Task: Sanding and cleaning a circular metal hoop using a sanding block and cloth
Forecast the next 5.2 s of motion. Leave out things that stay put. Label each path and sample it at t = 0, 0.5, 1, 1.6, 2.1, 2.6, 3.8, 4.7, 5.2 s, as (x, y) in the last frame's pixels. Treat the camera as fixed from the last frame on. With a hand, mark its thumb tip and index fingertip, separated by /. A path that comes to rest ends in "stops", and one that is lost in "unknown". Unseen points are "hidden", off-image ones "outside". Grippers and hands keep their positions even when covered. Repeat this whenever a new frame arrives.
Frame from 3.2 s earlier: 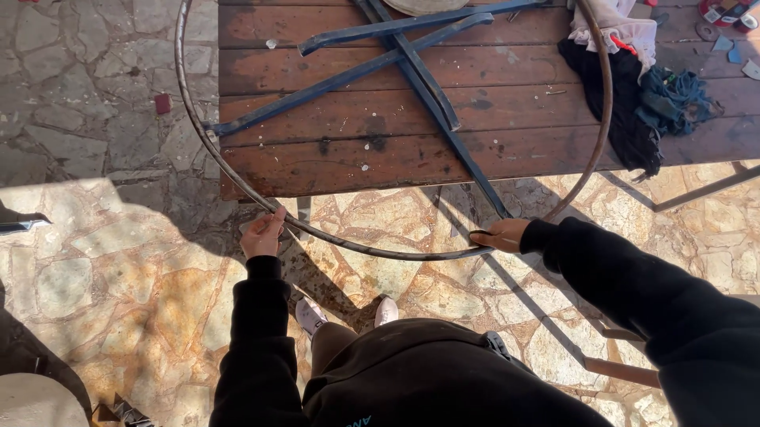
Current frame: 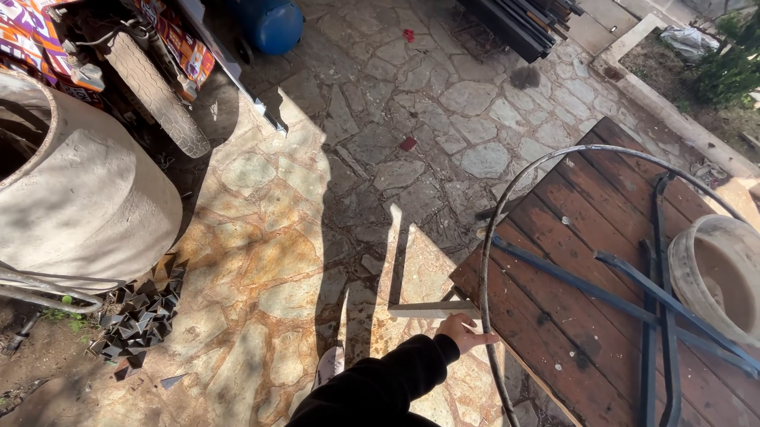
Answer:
black sanding block: hidden hidden hidden (496, 333) (504, 316) (502, 284) (506, 207) (501, 224) (509, 199)
left hand: (499, 336)/(475, 330) (498, 337)/(474, 328) (497, 337)/(474, 328) (455, 309)/(446, 311) (327, 265)/(325, 275) (282, 277)/(280, 286) (334, 115)/(330, 121) (526, 41)/(540, 46) (560, 92)/(590, 93)

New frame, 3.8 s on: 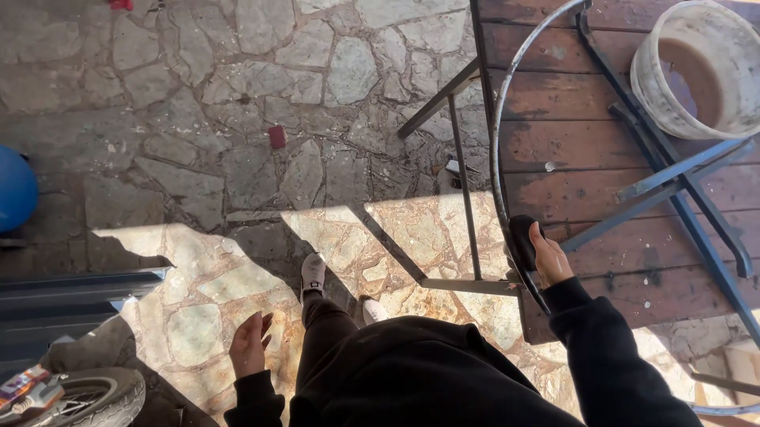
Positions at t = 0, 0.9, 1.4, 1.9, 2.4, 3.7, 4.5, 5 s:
black sanding block: (521, 241) (520, 246) (518, 233) (503, 159) (505, 130) (505, 232) (509, 212) (501, 171)
left hand: (261, 316)/(261, 317) (416, 87)/(437, 74) (489, 90)/(525, 64) (471, 85)/(523, 69) (456, 89)/(519, 65) (448, 97)/(515, 67) stops
right hand: (531, 220)/(539, 251) (512, 241)/(506, 268) (505, 200)/(497, 234) (504, 152)/(487, 180) (512, 113)/(482, 144) (510, 224)/(491, 262) (509, 188)/(488, 224) (503, 153)/(480, 188)

